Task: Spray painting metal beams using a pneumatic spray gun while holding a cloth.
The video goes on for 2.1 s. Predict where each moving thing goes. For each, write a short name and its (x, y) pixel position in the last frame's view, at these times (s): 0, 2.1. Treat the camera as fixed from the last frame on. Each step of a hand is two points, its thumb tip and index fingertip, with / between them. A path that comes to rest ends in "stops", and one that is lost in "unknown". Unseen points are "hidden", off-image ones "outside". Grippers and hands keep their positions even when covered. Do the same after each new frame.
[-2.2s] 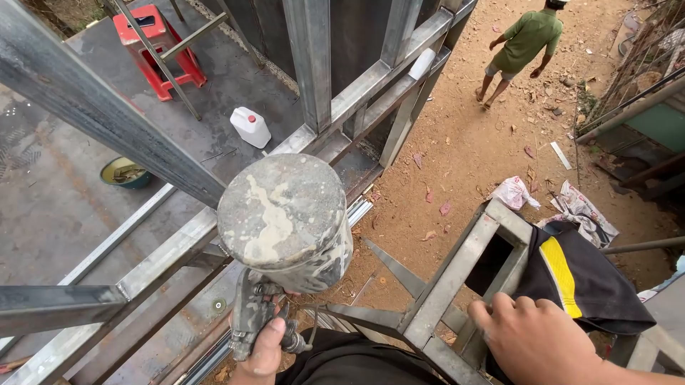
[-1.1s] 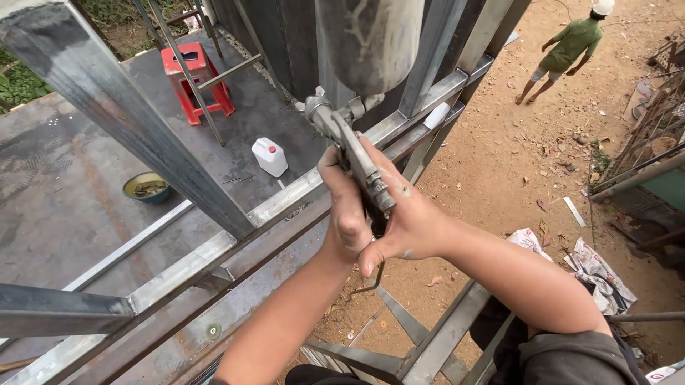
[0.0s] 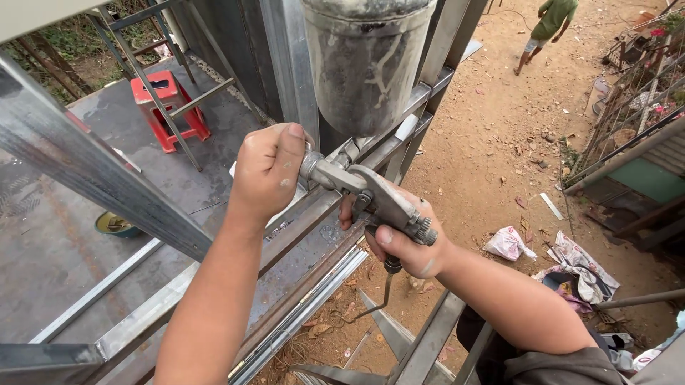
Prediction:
pneumatic spray gun with paint cup and hose: (369, 182) (475, 77)
black cloth with yellow stripes: (484, 344) (300, 308)
left hand: (294, 123)/(296, 168) (145, 353)/(164, 360)
right hand: (377, 231)/(348, 179) (508, 46)/(508, 27)

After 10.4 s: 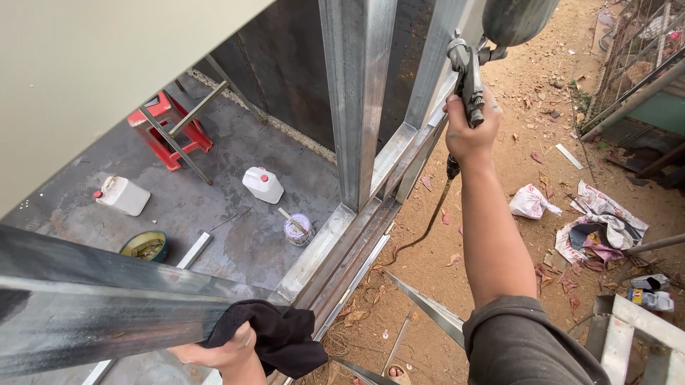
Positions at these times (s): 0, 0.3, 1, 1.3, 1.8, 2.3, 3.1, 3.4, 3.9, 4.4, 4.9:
pneumatic spray gun with paint cup and hose: (473, 66) (490, 49) (460, 110) (475, 74) (458, 116) (476, 104) (442, 150) (446, 129) (440, 146) (436, 169) (439, 147)
right hand: (457, 97)/(453, 96) (468, 76)/(474, 63) (441, 130)/(441, 122) (458, 93)/(462, 83) (444, 131)/(441, 132) (459, 116)/(462, 107) (430, 165)/(429, 170) (432, 149)/(430, 152) (428, 160)/(426, 164) (426, 186)/(425, 189) (425, 163)/(426, 163)

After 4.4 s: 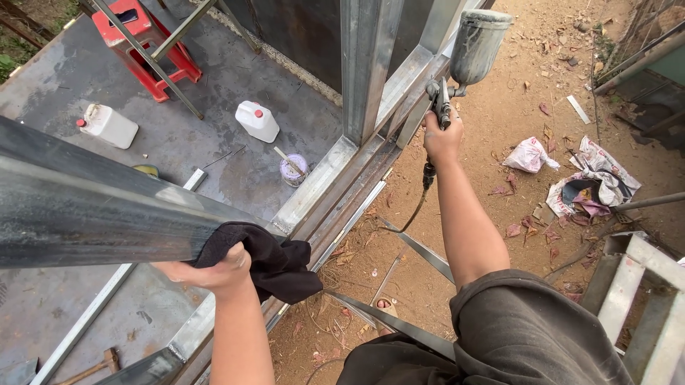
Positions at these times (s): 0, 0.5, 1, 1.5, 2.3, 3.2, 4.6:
pneumatic spray gun with paint cup and hose: (447, 94) (456, 63) (444, 88) (463, 86) outside outside (681, 109)
black cloth with yellow stripes: (270, 260) (272, 257) (273, 259) (270, 285) (281, 288) (282, 262) (269, 284)
left hand: (243, 245)/(144, 253) (246, 244)/(147, 249) (248, 239)/(147, 231) (244, 237)/(137, 207) (235, 246)/(141, 219) (223, 229)/(145, 220) (244, 223)/(180, 217)
right hand: (434, 114)/(431, 118) (436, 83)/(438, 83) (429, 108)/(428, 110) (436, 106)/(435, 108) outside outside (615, 129)/(625, 103)

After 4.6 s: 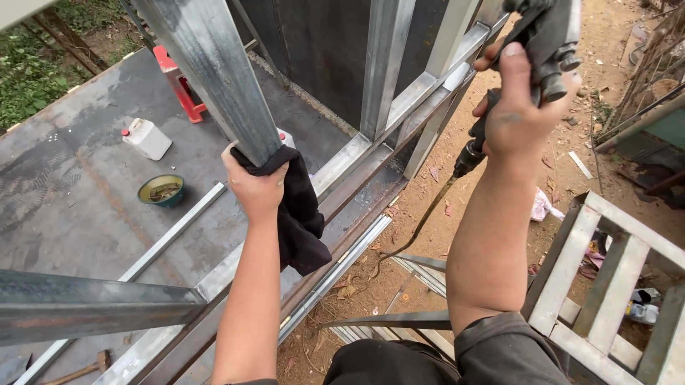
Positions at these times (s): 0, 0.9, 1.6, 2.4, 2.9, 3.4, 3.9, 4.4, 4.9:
pneumatic spray gun with paint cup and hose: (548, 37) (463, 82) (446, 109) (440, 111) (426, 131) (439, 114) (413, 155) (427, 137) (407, 172)
right hand: (516, 47)/(527, 43) (443, 104)/(433, 109) (427, 135)/(418, 143) (423, 133)/(412, 142) (413, 150)/(405, 158) (421, 136)/(412, 144) (401, 174)/(395, 179) (412, 156)/(404, 161) (394, 188)/(391, 194)

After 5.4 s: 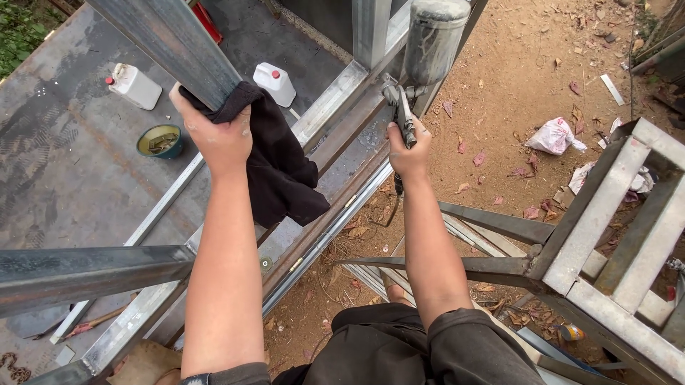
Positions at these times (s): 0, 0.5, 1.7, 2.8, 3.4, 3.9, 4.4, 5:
pneumatic spray gun with paint cup and hose: (405, 103) (412, 96) outside outside outside outside (372, 14) outside
black cloth with yellow stripes: (278, 163) (279, 162) (279, 172) (271, 173) (268, 170) stops
left hand: (246, 88)/(191, 81) (244, 89)/(189, 79) (248, 100)/(198, 87) (252, 102)/(202, 86) (253, 104)/(202, 84) (253, 104)/(201, 86) (249, 97)/(191, 83) (248, 97)/(189, 83)
right hand: (388, 125)/(385, 130) (395, 117)/(389, 123) outside outside (351, 7)/outside outside (355, 48)/(364, 30) (360, 23)/(361, 13)

